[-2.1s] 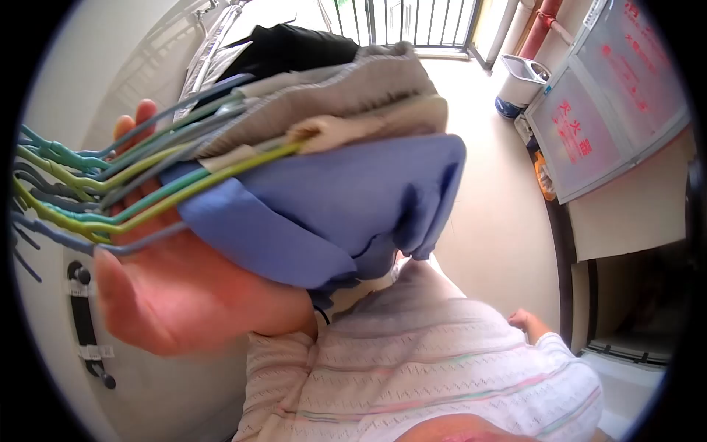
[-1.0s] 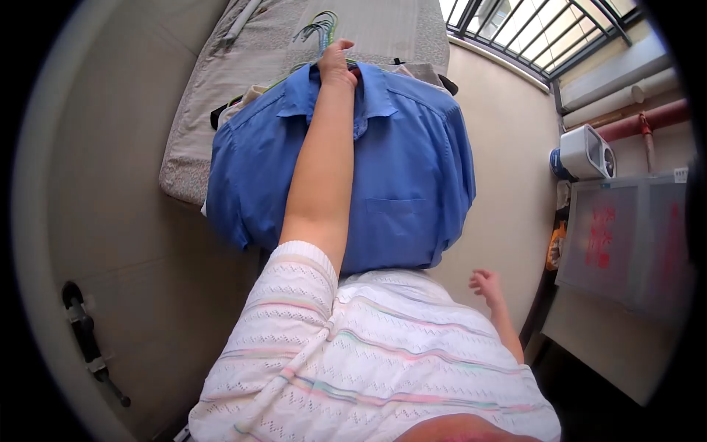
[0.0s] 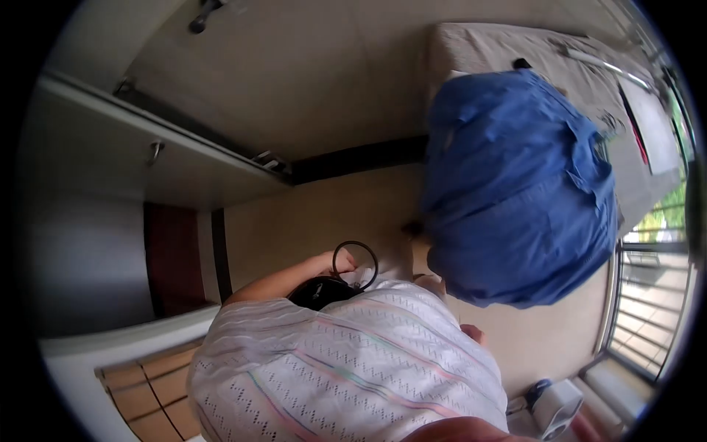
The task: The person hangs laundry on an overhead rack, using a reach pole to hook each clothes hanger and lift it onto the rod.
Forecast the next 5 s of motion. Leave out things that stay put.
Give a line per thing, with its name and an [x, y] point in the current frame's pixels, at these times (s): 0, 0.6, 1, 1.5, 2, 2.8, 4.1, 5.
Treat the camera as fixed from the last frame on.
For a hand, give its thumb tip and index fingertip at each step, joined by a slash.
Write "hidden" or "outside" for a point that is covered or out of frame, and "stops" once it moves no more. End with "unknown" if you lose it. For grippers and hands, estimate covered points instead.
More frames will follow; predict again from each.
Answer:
blue button-up shirt on hanger: [517, 190] [517, 190] [517, 190] [517, 190] [517, 190] [517, 190] [517, 190] [534, 190]
metal forked reach pole: hidden hidden [182, 111] [200, 93] [372, 192] [532, 369] [522, 377] [523, 275]
left hand: [353, 271]/[355, 269] [196, 103]/[192, 109] [178, 109]/[177, 113] [192, 79]/[194, 78] [317, 213]/[342, 202] unknown
right hand: [464, 331]/[461, 327] [377, 248]/[377, 246] [353, 230]/[356, 228] [347, 233]/[350, 230] [371, 279]/[377, 282] [410, 345]/[401, 344] [405, 349]/[397, 348] [399, 311]/[385, 327]

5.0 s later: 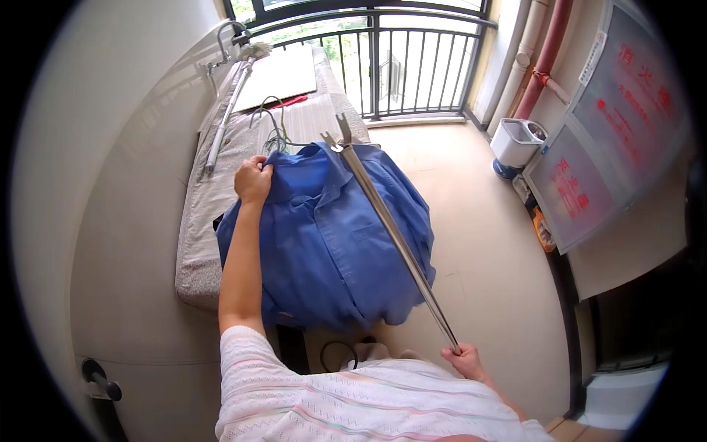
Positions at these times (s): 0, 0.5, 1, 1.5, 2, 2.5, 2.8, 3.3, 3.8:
blue button-up shirt on hanger: [329, 232] [328, 237] [330, 237] [328, 237] [349, 232] [442, 183] [531, 144] [592, 103] [580, 28]
metal forked reach pole: [403, 245] [415, 241] [396, 245] [388, 239] [419, 253] [556, 229] [627, 221] [672, 222] [683, 160]
left hand: [270, 166]/[265, 161] [269, 175]/[267, 167] [275, 167]/[273, 156] [274, 173]/[271, 159] [354, 161]/[351, 140] [629, 230]/[651, 215] [596, 342]/[602, 316] [679, 291]/[679, 283] unknown
right hand: [443, 352]/[459, 359] [452, 354]/[466, 360] [441, 351]/[451, 358] [440, 339]/[455, 349] [450, 360]/[463, 369] [509, 357]/[511, 373] [542, 344]/[538, 358] [510, 388]/[511, 394] [510, 353]/[511, 364]

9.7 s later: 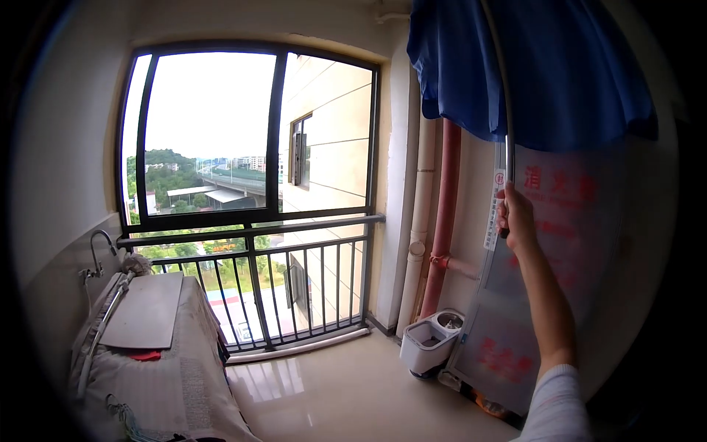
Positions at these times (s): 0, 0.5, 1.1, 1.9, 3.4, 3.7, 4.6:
metal forked reach pole: hidden hidden [393, 106] [333, 198] [229, 390] [229, 419] outside

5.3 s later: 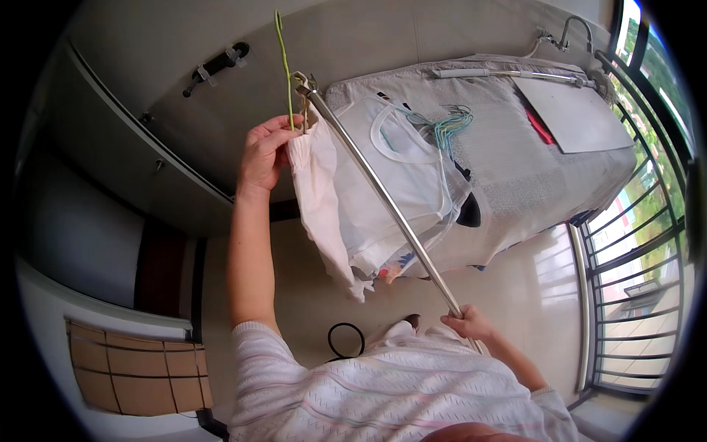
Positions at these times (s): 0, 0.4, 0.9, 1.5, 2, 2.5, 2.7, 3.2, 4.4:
metal forked reach pole: [392, 208] [373, 206] [499, 99] hidden hidden hidden hidden hidden hidden
cream trousers on green hanger: [320, 204] [282, 202] [330, 122] hidden hidden hidden hidden hidden hidden
left hand: [294, 130]/[300, 120] [233, 123]/[243, 105] unknown
right hand: [444, 319]/[456, 328] [439, 321]/[455, 328] [504, 314]/[512, 322] unknown

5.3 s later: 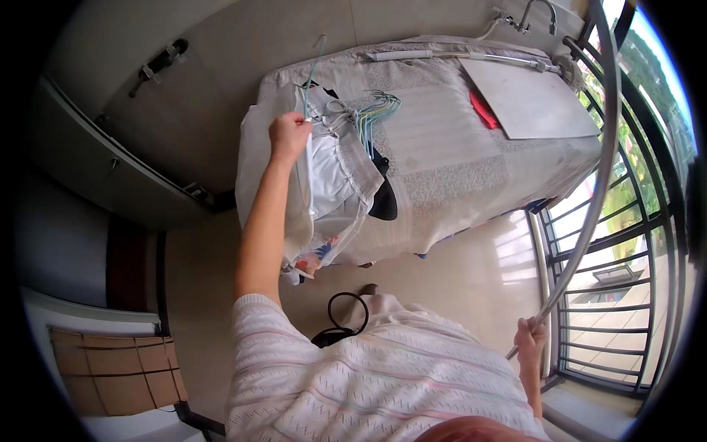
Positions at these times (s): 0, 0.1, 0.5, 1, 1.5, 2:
metal forked reach pole: [605, 171] [534, 166] [360, 184] [267, 197] [249, 185] [172, 96]
white T-shirt on teal hanger: [276, 193] [273, 195] [209, 191] [180, 197] [170, 200] [121, 125]
left hand: [307, 126]/[306, 123] [272, 120]/[273, 117] [167, 136]/[171, 130] [115, 158]/[119, 152] [103, 160]/[107, 155] [162, 194]/[150, 161]
right hand: [522, 319]/[524, 333] [503, 321]/[507, 335] [446, 316]/[458, 324] [383, 315]/[396, 320] [355, 301]/[368, 306] [279, 265]/[294, 271]

